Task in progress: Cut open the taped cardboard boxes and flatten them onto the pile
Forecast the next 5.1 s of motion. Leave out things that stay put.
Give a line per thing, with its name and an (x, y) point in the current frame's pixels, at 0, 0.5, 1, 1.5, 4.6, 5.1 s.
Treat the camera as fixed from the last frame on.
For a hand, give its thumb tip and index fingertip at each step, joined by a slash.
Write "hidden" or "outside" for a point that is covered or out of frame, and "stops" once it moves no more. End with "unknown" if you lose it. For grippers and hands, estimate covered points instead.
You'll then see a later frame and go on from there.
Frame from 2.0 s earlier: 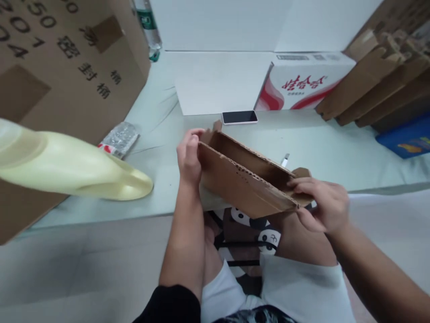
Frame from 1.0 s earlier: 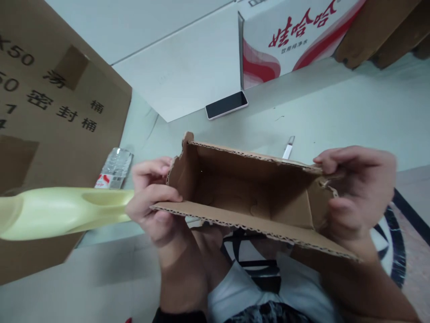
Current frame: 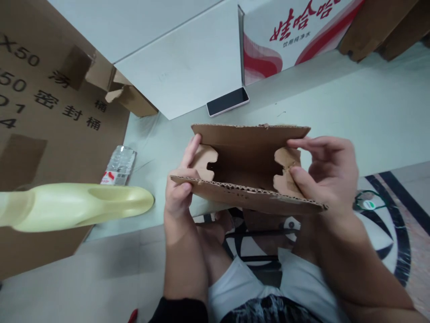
small brown cardboard box: (247, 169) (246, 181) (211, 133) (236, 151) (216, 140) (224, 135)
white utility knife: (288, 146) (288, 146) (288, 146) (288, 146) (285, 152) (280, 148)
right hand: (290, 166)/(299, 147) (301, 184)/(276, 172) (264, 199)/(255, 153) (267, 184)/(261, 173) (291, 160)/(288, 140) (256, 187)/(245, 173)

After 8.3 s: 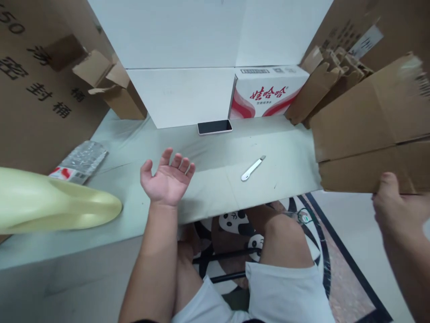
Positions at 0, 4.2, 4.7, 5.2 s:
left hand: (144, 156)/(166, 151) (127, 158)/(142, 151) (132, 158)/(147, 148) (130, 159)/(136, 155)

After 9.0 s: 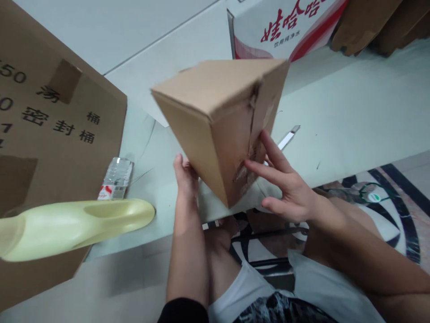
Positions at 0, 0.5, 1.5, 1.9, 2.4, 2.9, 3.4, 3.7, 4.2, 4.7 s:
small brown cardboard box: (222, 126) (235, 141) (220, 151) (221, 150) (222, 152) (218, 153) (220, 152) (221, 151) stops
white utility knife: (285, 142) (285, 142) (285, 142) (280, 152) (347, 163) (311, 222) (281, 232) (289, 240) (298, 243) (307, 244)
left hand: (175, 148)/(198, 150) (200, 149)/(198, 145) (208, 163)/(214, 147) (208, 163)/(214, 147) (211, 163)/(219, 147) (210, 163)/(221, 148) (212, 161)/(221, 148) stops
right hand: (256, 204)/(237, 167) (259, 175)/(247, 152) (270, 151)/(259, 134) (271, 155)/(276, 152) (341, 169)/(328, 133) (273, 205)/(271, 186) (258, 202)/(253, 204) (258, 201)/(253, 205) (265, 204)/(263, 211) (272, 206)/(264, 209)

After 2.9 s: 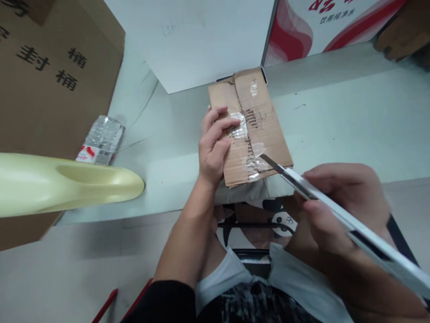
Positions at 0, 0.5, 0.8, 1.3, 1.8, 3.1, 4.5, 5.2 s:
small brown cardboard box: (249, 128) (250, 127) (250, 127) (251, 128) (252, 127) (256, 124) (246, 122) (244, 113)
white utility knife: (349, 229) (303, 233) (314, 243) (323, 248) (336, 251) (346, 241) (345, 155) (305, 144)
left hand: (229, 140)/(239, 127) (232, 138)/(239, 128) (233, 137)/(239, 128) (234, 140)/(241, 128) (233, 140)/(242, 126) (240, 142)/(237, 116) (227, 137)/(224, 114) (209, 141)/(212, 144)
right hand: (297, 202)/(297, 181) (274, 196)/(270, 197) (276, 195)/(270, 198) (284, 199)/(281, 207) (293, 203)/(285, 204) (295, 194)/(292, 196) (308, 146)/(317, 130) (270, 164)/(276, 128)

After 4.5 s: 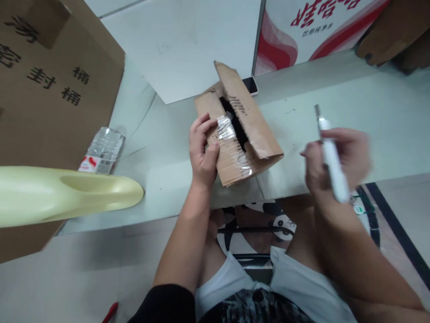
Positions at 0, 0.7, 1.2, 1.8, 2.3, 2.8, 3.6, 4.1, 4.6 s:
small brown cardboard box: (236, 130) (235, 121) (245, 120) (254, 120) (245, 154) (235, 124) outside outside outside
white utility knife: (332, 157) (295, 148) (275, 143) stops
left hand: (218, 145)/(216, 123) (203, 149)/(207, 151) (223, 145)/(205, 131) (206, 142)/(202, 133) unknown
right hand: (297, 149)/(304, 134) (262, 167)/(268, 133) (282, 146)/(289, 146) (302, 138)/(298, 129) (316, 151)/(301, 135) (306, 141)/(294, 134) outside outside outside

